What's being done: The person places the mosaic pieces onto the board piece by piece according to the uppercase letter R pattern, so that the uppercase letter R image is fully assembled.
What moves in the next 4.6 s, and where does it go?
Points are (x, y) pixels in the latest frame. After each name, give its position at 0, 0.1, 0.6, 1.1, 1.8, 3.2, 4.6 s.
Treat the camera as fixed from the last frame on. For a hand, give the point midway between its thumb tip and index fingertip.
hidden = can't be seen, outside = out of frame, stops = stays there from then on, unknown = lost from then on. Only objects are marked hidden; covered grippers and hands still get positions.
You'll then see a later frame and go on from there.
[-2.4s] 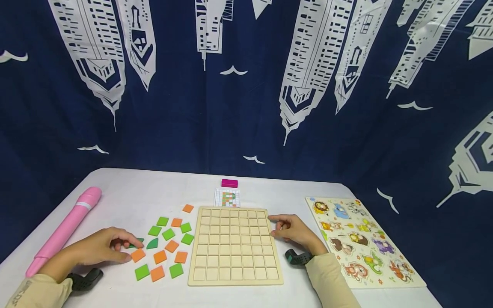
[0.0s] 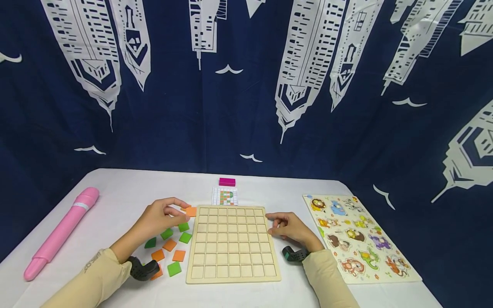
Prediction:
orange square mosaic tile: (190, 211) (193, 211) (207, 209) (220, 210) (222, 217) stops
left hand: (195, 213) (198, 213) (211, 211) (224, 212) (225, 219) (222, 220) (148, 248)

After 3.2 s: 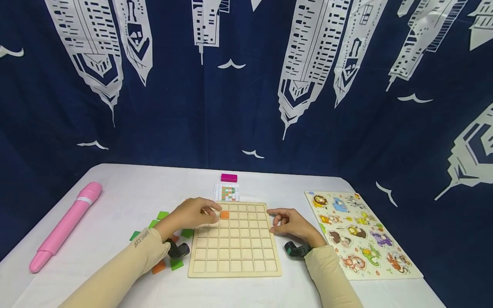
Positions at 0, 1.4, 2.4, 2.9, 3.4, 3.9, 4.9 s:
light green square mosaic tile: hidden (142, 264) (142, 264) (144, 258) (152, 240) (172, 220) (224, 207)
left hand: (224, 216) (151, 242) (145, 264) (145, 259) (154, 242) (177, 222) (227, 209)

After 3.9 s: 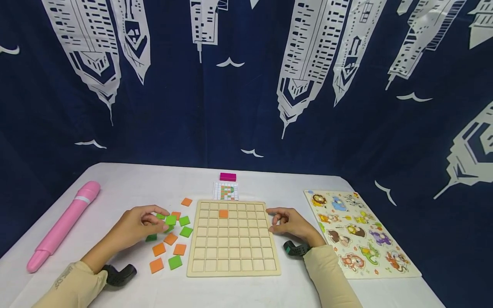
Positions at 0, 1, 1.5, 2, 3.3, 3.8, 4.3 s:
light green square mosaic tile: (170, 220) (223, 207) (232, 207) (234, 211) stops
left hand: (176, 222) (226, 209) (236, 210) (237, 212) (237, 215) (211, 227) (182, 230)

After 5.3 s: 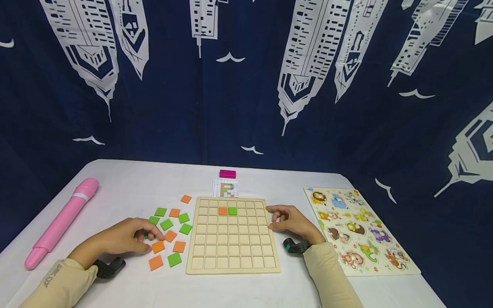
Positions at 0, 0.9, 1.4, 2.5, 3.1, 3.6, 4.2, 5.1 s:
orange square mosaic tile: (158, 246) (159, 248) (172, 233) (235, 209) (243, 205) (242, 208) stops
left hand: (162, 246) (162, 249) (174, 237) (237, 212) (247, 209) (246, 211) (245, 214) (234, 211)

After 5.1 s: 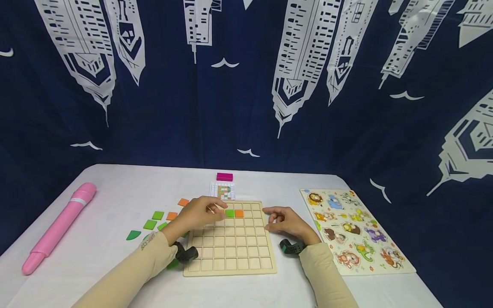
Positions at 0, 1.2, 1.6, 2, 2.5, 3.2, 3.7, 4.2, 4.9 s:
dark green quarter-circle mosaic tile: (133, 234) (133, 234) (133, 234) (133, 234) (133, 235) (140, 226) (144, 230) (145, 228) (157, 222)
left hand: (231, 213) (168, 218) (153, 220) (144, 225) (137, 237) (144, 229) (148, 226) (150, 228) (162, 224)

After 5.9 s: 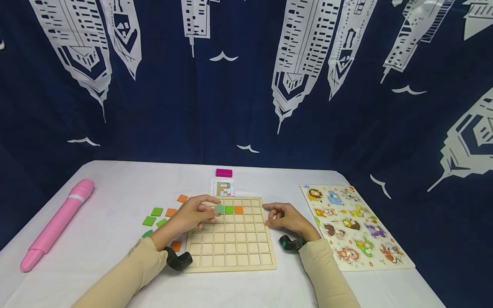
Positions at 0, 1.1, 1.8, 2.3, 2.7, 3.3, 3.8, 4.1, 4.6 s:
dark green quarter-circle mosaic tile: (220, 209) (246, 206) (247, 210) stops
left hand: (225, 207) (251, 207) (251, 211) (251, 210) (243, 207) (182, 206) (166, 205) (152, 208) (151, 222)

